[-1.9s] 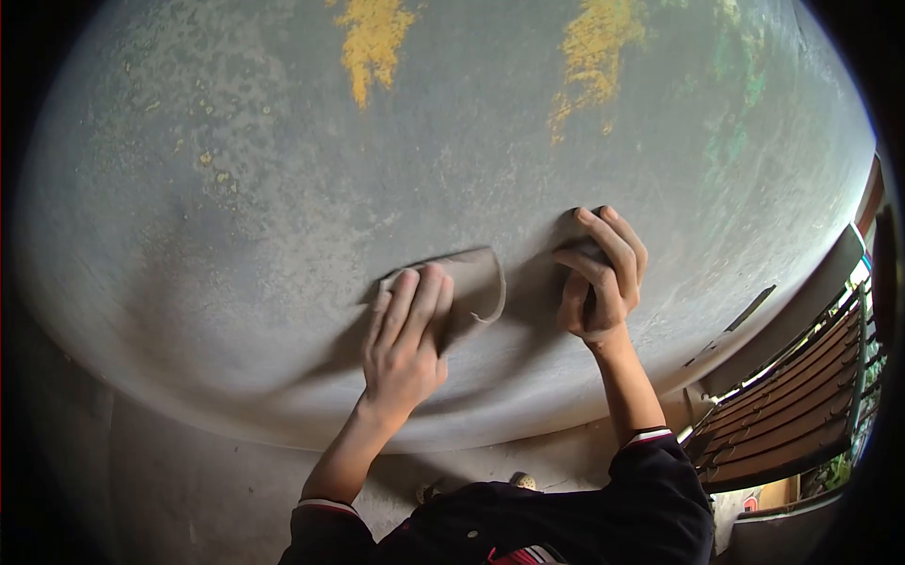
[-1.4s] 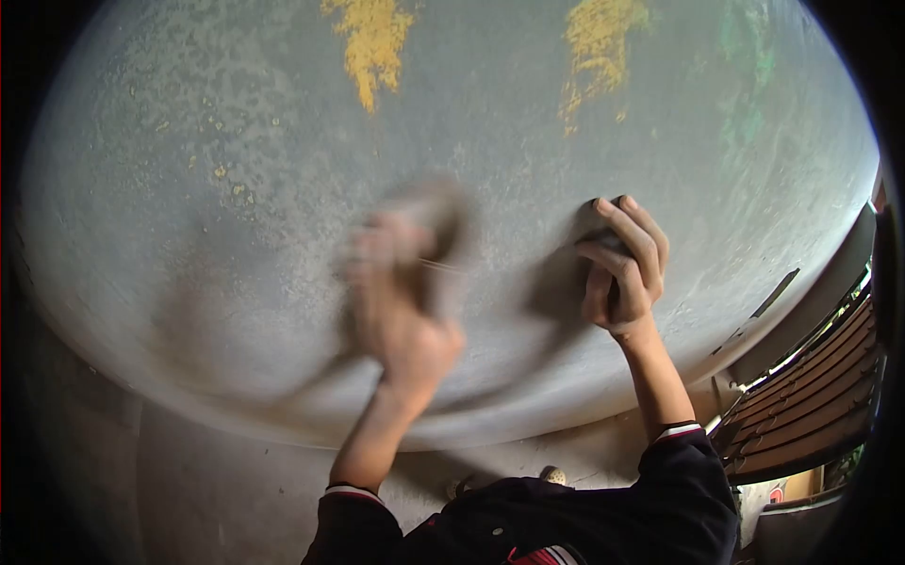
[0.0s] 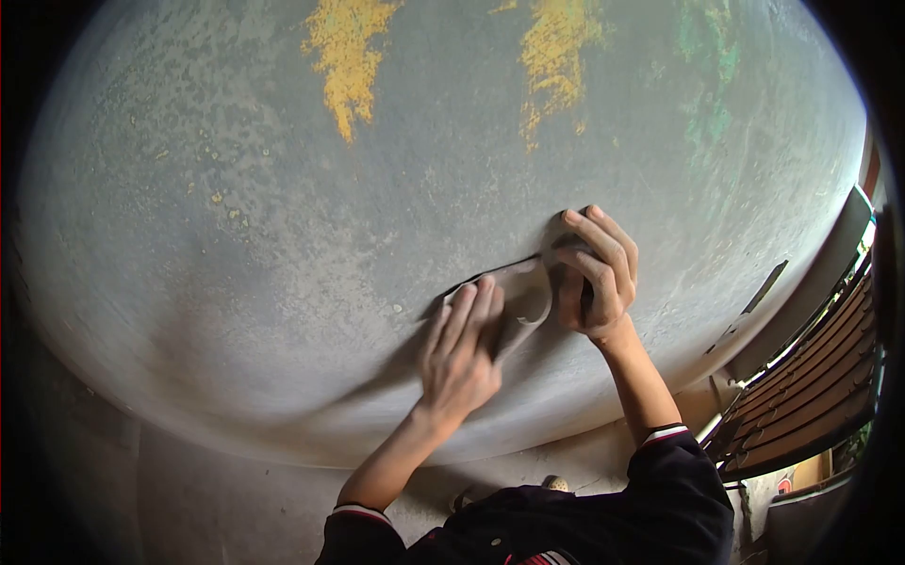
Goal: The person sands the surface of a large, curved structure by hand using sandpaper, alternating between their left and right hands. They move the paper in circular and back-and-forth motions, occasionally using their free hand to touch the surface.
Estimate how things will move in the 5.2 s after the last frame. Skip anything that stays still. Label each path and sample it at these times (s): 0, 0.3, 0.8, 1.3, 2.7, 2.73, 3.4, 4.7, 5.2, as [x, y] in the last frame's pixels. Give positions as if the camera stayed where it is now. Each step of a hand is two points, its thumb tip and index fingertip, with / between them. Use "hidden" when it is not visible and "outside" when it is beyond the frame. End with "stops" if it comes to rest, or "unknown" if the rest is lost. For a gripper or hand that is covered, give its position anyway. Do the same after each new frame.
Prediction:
curled gray sandpaper sheet: [502, 304] [477, 282] [415, 265] [310, 226] [334, 172] [359, 184] [456, 325] [397, 179] [396, 281]
left hand: [481, 321]/[461, 278] [450, 311]/[415, 263] [431, 302]/[393, 255] [387, 277]/[341, 228] [394, 261]/[403, 206] [404, 265]/[415, 212] [446, 369]/[443, 338] [327, 376]/[302, 352] [324, 378]/[303, 356]
right hand: [583, 257]/[571, 251] [586, 255]/[582, 246] [582, 256]/[576, 246] [583, 257]/[575, 249] [584, 255]/[572, 239] [585, 255]/[573, 238] [492, 337]/[446, 318] [395, 245]/[376, 191] [419, 289]/[397, 247]

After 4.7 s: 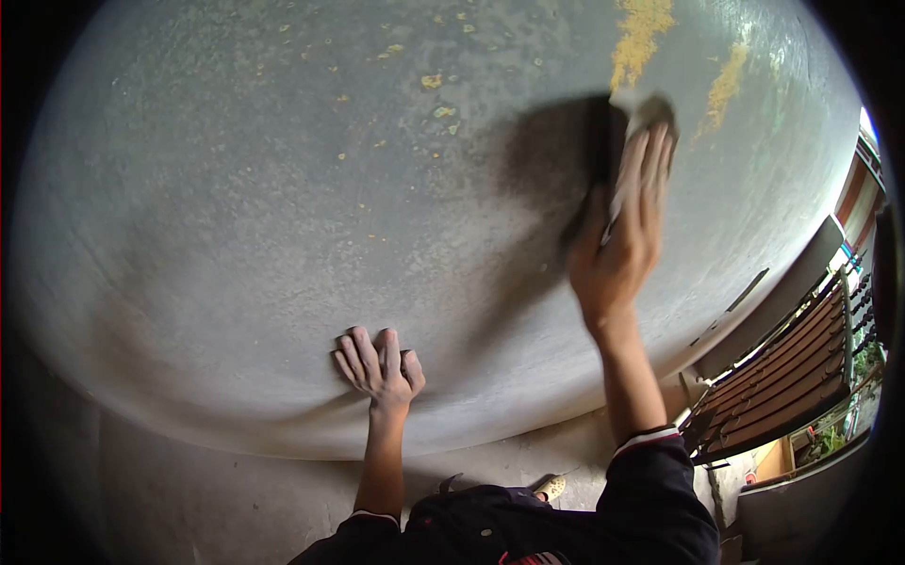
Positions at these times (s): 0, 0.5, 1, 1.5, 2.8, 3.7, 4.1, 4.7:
curled gray sandpaper sheet: [639, 148] [571, 239] [679, 151] [524, 295] [739, 201] [611, 299] [649, 277] [680, 243]
right hand: [602, 203]/[620, 151] [585, 250]/[596, 205] [615, 216]/[630, 178] [553, 286]/[557, 258] [704, 227]/[730, 202] [622, 298]/[633, 271] [665, 272]/[663, 246] [676, 267]/[687, 236]

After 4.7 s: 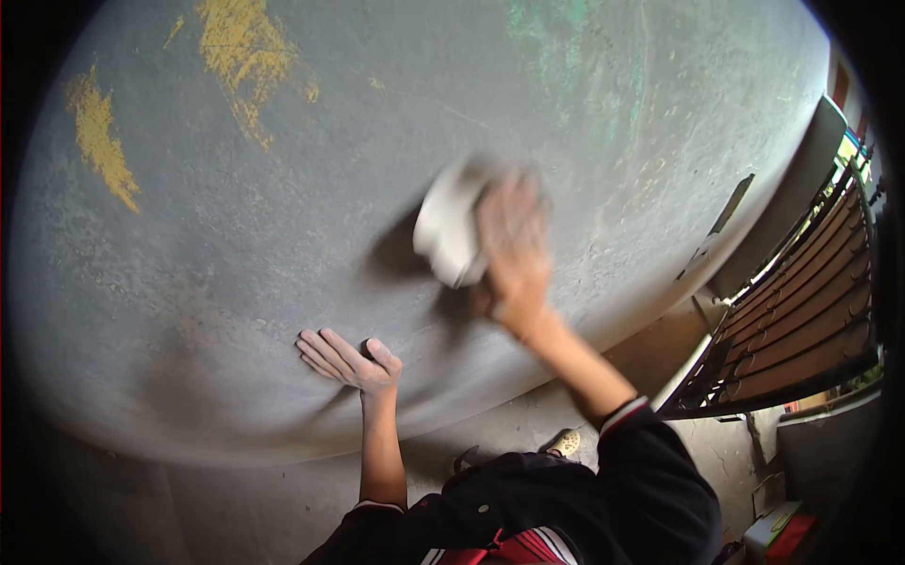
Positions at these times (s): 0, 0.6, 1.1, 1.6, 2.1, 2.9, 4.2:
curled gray sandpaper sheet: [470, 220] [574, 107] [489, 232] [475, 222] [506, 119] [483, 216] [577, 116]
right hand: [479, 255]/[474, 207] [532, 189]/[563, 125] [479, 259]/[505, 203] [471, 255]/[488, 194] [488, 210]/[510, 137] [477, 258]/[497, 195] [540, 198]/[568, 134]

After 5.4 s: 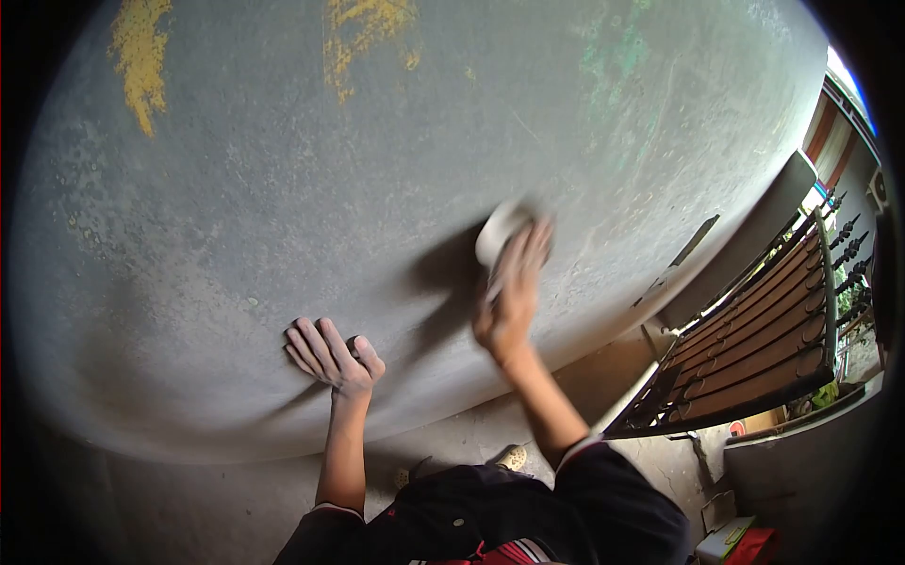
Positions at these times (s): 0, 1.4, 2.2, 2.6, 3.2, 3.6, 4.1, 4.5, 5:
curled gray sandpaper sheet: [511, 240] [525, 226] [467, 189] [440, 231] [434, 230] [450, 200] [445, 243] [424, 281] [421, 295]
right hand: [488, 278]/[516, 231] [474, 288]/[496, 237] [419, 266]/[465, 203] [400, 301]/[439, 243] [408, 286]/[435, 229] [417, 265]/[439, 212] [415, 292]/[421, 256] [422, 304]/[418, 270] [431, 301]/[430, 264]

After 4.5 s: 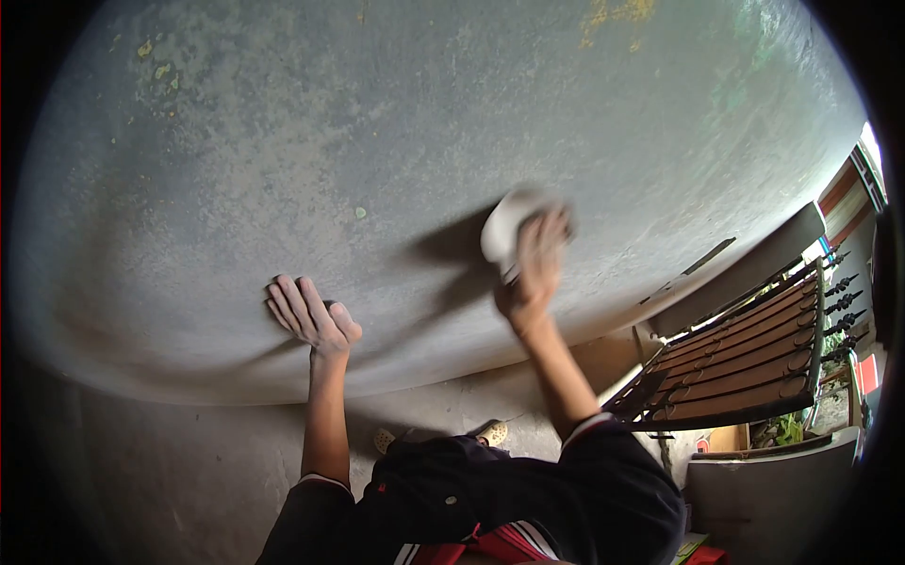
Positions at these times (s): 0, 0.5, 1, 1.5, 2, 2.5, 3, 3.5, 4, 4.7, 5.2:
curled gray sandpaper sheet: [520, 230] [517, 243] [652, 128] [591, 191] [523, 224] [689, 135] [592, 185] [534, 216] [675, 135] [673, 143] [589, 188]
right hand: [513, 252]/[518, 218] [525, 251]/[533, 214] [588, 184]/[625, 145] [547, 226]/[572, 192] [532, 239]/[547, 197] [623, 180]/[646, 142] [556, 222]/[593, 188] [554, 223]/[569, 186] [614, 182]/[646, 146] [593, 209]/[613, 169] [567, 228]/[577, 195]

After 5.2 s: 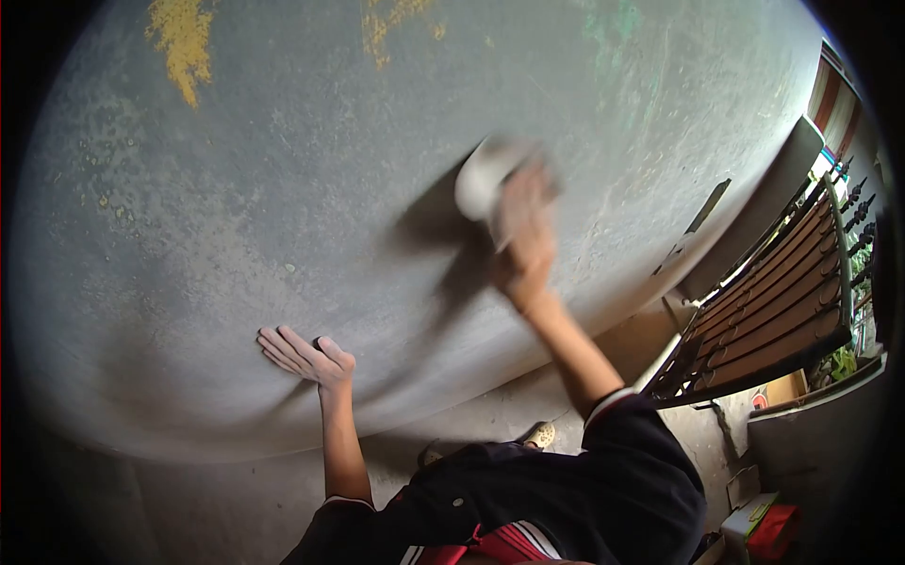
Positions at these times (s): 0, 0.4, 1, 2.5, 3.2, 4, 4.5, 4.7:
curled gray sandpaper sheet: [501, 184] [456, 232] [591, 63] [448, 95] [285, 125] [269, 126] [357, 291] [310, 110]
right hand: [492, 230]/[487, 196] [468, 250]/[463, 213] [547, 140]/[552, 97] [439, 187]/[434, 133] [320, 206]/[285, 151] [311, 209]/[274, 157] [383, 287]/[357, 258] [341, 200]/[313, 146]

